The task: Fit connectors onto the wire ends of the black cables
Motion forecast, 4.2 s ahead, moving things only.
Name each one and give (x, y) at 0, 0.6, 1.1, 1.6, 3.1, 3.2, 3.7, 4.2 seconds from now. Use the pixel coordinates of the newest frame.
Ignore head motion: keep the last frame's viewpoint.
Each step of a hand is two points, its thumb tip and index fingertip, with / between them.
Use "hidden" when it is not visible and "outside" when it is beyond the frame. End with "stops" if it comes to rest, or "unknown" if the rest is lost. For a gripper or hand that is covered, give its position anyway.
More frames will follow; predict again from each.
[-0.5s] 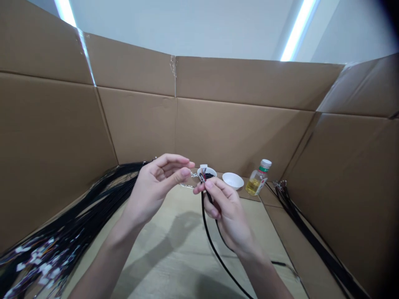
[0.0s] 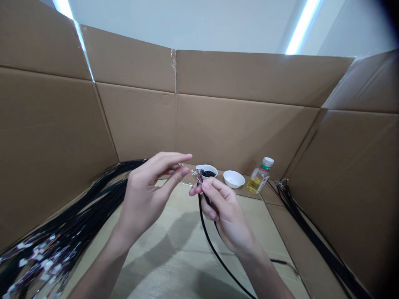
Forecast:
black cable with bare colored wires: (208, 200) (203, 205) (203, 205) (203, 208) (205, 208) (205, 208) (208, 185) (218, 194)
left hand: (188, 170)/(192, 158) (190, 182)/(195, 181) (191, 182)/(194, 183) (187, 185)/(189, 183) (190, 187)/(194, 187) (189, 187)/(193, 190) (186, 190)/(190, 195) (190, 191)/(190, 187)
right hand: (202, 180)/(194, 194) (195, 184)/(189, 196) (195, 185)/(190, 198) (195, 186)/(190, 200) (198, 186)/(191, 201) (199, 187)/(192, 201) (202, 187)/(197, 194) (204, 193)/(204, 196)

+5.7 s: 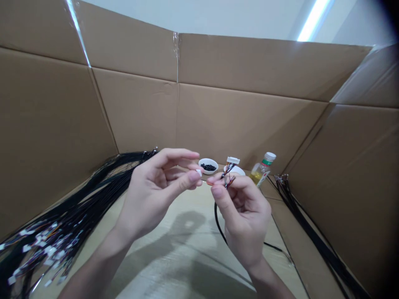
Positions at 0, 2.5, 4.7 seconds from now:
black cable with wide white connector: (223, 236) (228, 181) (225, 181)
black cable with bare colored wires: (227, 188) (232, 198) (231, 199)
small white connector housing: (199, 173) (205, 184) (206, 183)
left hand: (201, 176)/(201, 162) (188, 197)/(196, 186) (186, 198)/(195, 198)
right hand: (213, 185)/(215, 188) (212, 194)/(218, 198) (211, 193)/(215, 198)

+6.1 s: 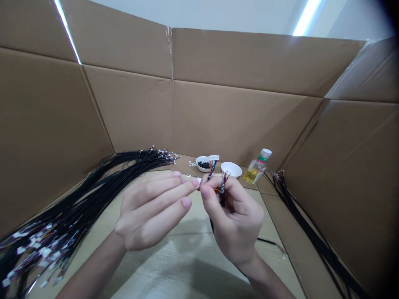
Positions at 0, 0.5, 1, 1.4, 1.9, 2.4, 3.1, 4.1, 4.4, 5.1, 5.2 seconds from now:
black cable with wide white connector: (213, 228) (213, 222) (211, 215) (215, 180) (214, 181) (212, 186) (214, 178) (233, 248) stops
black cable with bare colored wires: (223, 198) (227, 196) (223, 197) (223, 198) (224, 201) (225, 209) (224, 197) stops
left hand: (184, 199)/(187, 206) (193, 172)/(195, 165) (198, 182)/(195, 197) (198, 183)/(193, 198) (199, 182)/(189, 199) (199, 186)/(184, 201) (200, 186)/(186, 202) (199, 183)/(187, 197) (201, 184)/(184, 197) stops
right hand: (202, 188)/(203, 193) (207, 189)/(208, 192) (204, 188)/(205, 194) (204, 188)/(205, 195) (205, 187)/(201, 194) (206, 190)/(199, 197) (203, 187)/(201, 193) (209, 188)/(205, 193) (208, 190)/(206, 195) stops

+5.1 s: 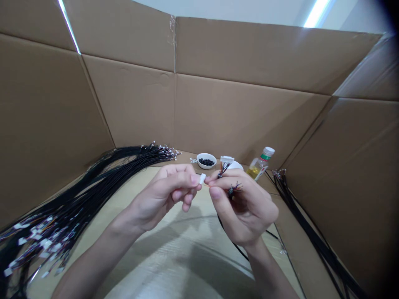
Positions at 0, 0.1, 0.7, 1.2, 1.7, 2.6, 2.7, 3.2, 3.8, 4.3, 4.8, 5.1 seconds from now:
black cable with wide white connector: (238, 248) (238, 248) (218, 175) (221, 173) (220, 173) (226, 247) (226, 248) (227, 247) (239, 246) stops
black cable with bare colored wires: (231, 195) (231, 195) (227, 195) (230, 193) (227, 193) (232, 194) (235, 191) (239, 190) (237, 196) stops
small white connector housing: (202, 179) (202, 179) (203, 179) (206, 177) (204, 177) (206, 181) (208, 179) stops
left hand: (206, 180)/(189, 194) (206, 180)/(190, 192) (203, 180)/(188, 195) (212, 179)/(199, 189) (205, 180)/(199, 191) (209, 181)/(198, 195) (209, 181)/(201, 193) (209, 185)/(213, 181) (208, 183)/(208, 184) (207, 180)/(208, 180) (207, 181)/(209, 180) (208, 182)/(211, 182)
right hand: (212, 189)/(209, 193) (213, 188)/(209, 192) (213, 189)/(206, 190) (216, 185)/(207, 188) (216, 184)/(208, 187) (213, 185)/(210, 194) (216, 184)/(213, 194) (218, 183)/(215, 191) stops

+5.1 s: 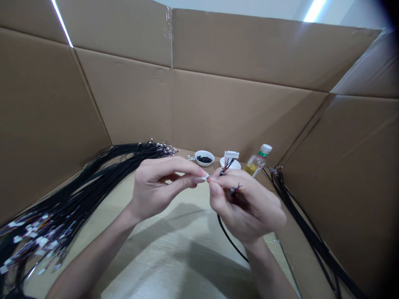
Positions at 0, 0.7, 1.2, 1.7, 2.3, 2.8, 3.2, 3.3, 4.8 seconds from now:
black cable with wide white connector: (230, 241) (225, 243) (226, 244) (227, 245) (228, 243) (226, 242) (223, 235) (215, 233) (217, 237)
black cable with bare colored wires: (233, 193) (231, 187) (231, 189) (234, 189) (232, 189) (227, 183) (222, 201) (211, 204) (269, 220)
small white connector housing: (205, 176) (205, 175) (207, 177) (207, 179) (206, 179) (201, 175) (184, 159) (193, 163) (216, 184)
left hand: (204, 178)/(207, 178) (201, 173)/(205, 174) (203, 175)/(205, 176) (202, 175)/(203, 177) (198, 175)/(201, 179) (194, 169)/(198, 173) (185, 159)/(185, 159) (194, 162)/(192, 163) (211, 185)/(216, 184)
right hand: (214, 180)/(209, 187) (213, 179)/(210, 184) (213, 179)/(212, 185) (212, 182)/(214, 187) (209, 181)/(210, 190) (206, 178)/(205, 183) (203, 165)/(202, 172) (188, 174)/(194, 181) (263, 191)/(263, 201)

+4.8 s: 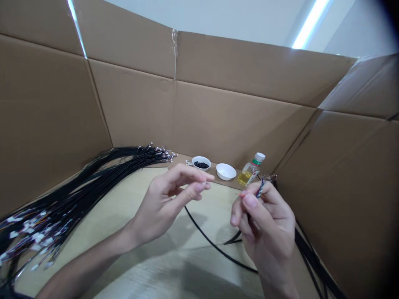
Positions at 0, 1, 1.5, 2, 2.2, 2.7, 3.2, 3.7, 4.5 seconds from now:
black cable with bare colored wires: (249, 216) (277, 229) (273, 219) (311, 221) (277, 207) (256, 200) (251, 210) (246, 210) (246, 210)
small white connector housing: (206, 184) hidden hidden (204, 170) (218, 167) (221, 172) (220, 182) (220, 185) (220, 186)
right hand: (245, 191)/(245, 200) (282, 219)/(260, 218) (267, 198)/(256, 206) (276, 202)/(283, 209) (252, 194)/(256, 197) (237, 190)/(237, 191) (241, 195)/(229, 197) stops

